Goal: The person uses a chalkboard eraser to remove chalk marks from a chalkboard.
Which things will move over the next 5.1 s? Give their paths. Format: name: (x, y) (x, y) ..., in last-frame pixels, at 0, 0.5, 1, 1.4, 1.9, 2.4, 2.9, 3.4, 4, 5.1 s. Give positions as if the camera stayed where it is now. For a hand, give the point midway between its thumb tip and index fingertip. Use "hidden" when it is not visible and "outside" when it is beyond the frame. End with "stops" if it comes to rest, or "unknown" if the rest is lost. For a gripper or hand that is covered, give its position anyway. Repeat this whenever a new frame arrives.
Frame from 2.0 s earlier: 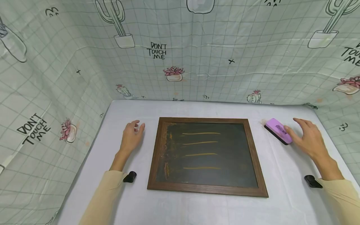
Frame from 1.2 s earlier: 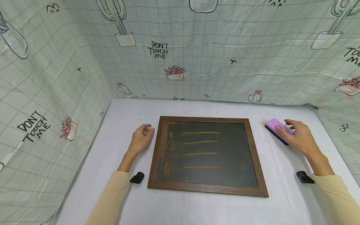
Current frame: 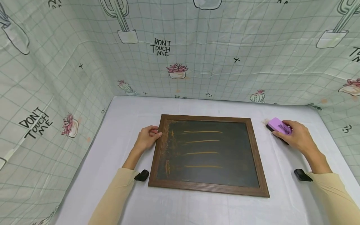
purple chalkboard eraser: (280, 129) (279, 127) (277, 126) (272, 125) (263, 125) (253, 127) (245, 128) (239, 131) (237, 133) (227, 131)
right hand: (277, 127) (276, 125) (274, 124) (269, 124) (260, 125) (250, 127) (242, 129) (235, 132) (232, 133) (223, 132)

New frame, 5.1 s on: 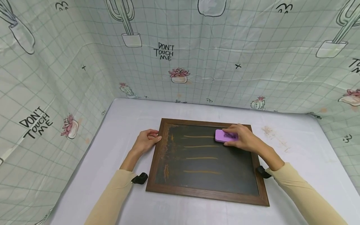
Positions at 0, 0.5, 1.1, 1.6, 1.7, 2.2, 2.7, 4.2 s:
purple chalkboard eraser: (228, 136) (221, 135) (213, 135) (206, 134) (204, 134) (194, 134) (193, 134) (223, 136)
right hand: (224, 137) (218, 135) (210, 135) (203, 134) (201, 134) (191, 134) (191, 135) (220, 136)

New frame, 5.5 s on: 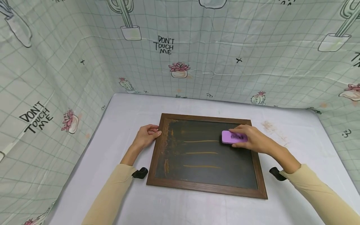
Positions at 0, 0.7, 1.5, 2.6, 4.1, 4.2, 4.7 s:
purple chalkboard eraser: (235, 138) (231, 141) (222, 140) (206, 140) (192, 142) (194, 142) (202, 141)
right hand: (231, 138) (227, 141) (219, 140) (203, 140) (190, 142) (192, 142) (199, 141)

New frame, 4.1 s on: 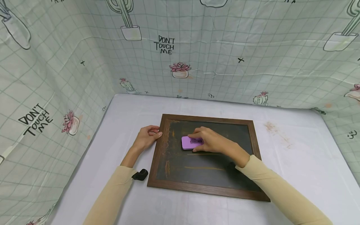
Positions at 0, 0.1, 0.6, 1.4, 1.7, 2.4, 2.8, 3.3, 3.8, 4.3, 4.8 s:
purple chalkboard eraser: (193, 143) (195, 143) (203, 142) (219, 142) (225, 143) (232, 143) (237, 149) (237, 155) (235, 156) (233, 155) (227, 154)
right hand: (192, 143) (193, 143) (201, 143) (216, 142) (222, 143) (229, 144) (233, 149) (233, 155) (232, 156) (229, 155) (225, 154)

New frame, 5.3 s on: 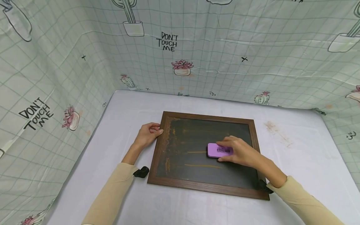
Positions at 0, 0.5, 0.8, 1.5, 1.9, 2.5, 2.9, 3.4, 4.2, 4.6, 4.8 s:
purple chalkboard eraser: (221, 151) (213, 150) (207, 150) (196, 151) (196, 151) (205, 151) (212, 152) (222, 153) (233, 155) (239, 159) (241, 163)
right hand: (218, 151) (211, 151) (204, 151) (195, 151) (194, 152) (203, 152) (210, 152) (220, 153) (230, 155) (236, 160) (238, 163)

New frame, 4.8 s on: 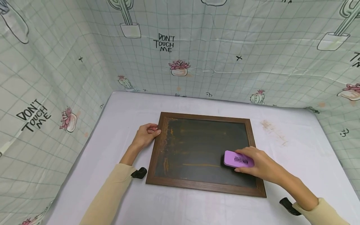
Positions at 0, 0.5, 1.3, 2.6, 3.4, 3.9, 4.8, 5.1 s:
purple chalkboard eraser: (239, 161) (240, 169) (235, 169) (220, 164) (208, 162) (199, 163) (189, 164) (194, 164)
right hand: (236, 161) (237, 169) (231, 170) (217, 165) (205, 163) (197, 163) (188, 165) (193, 164)

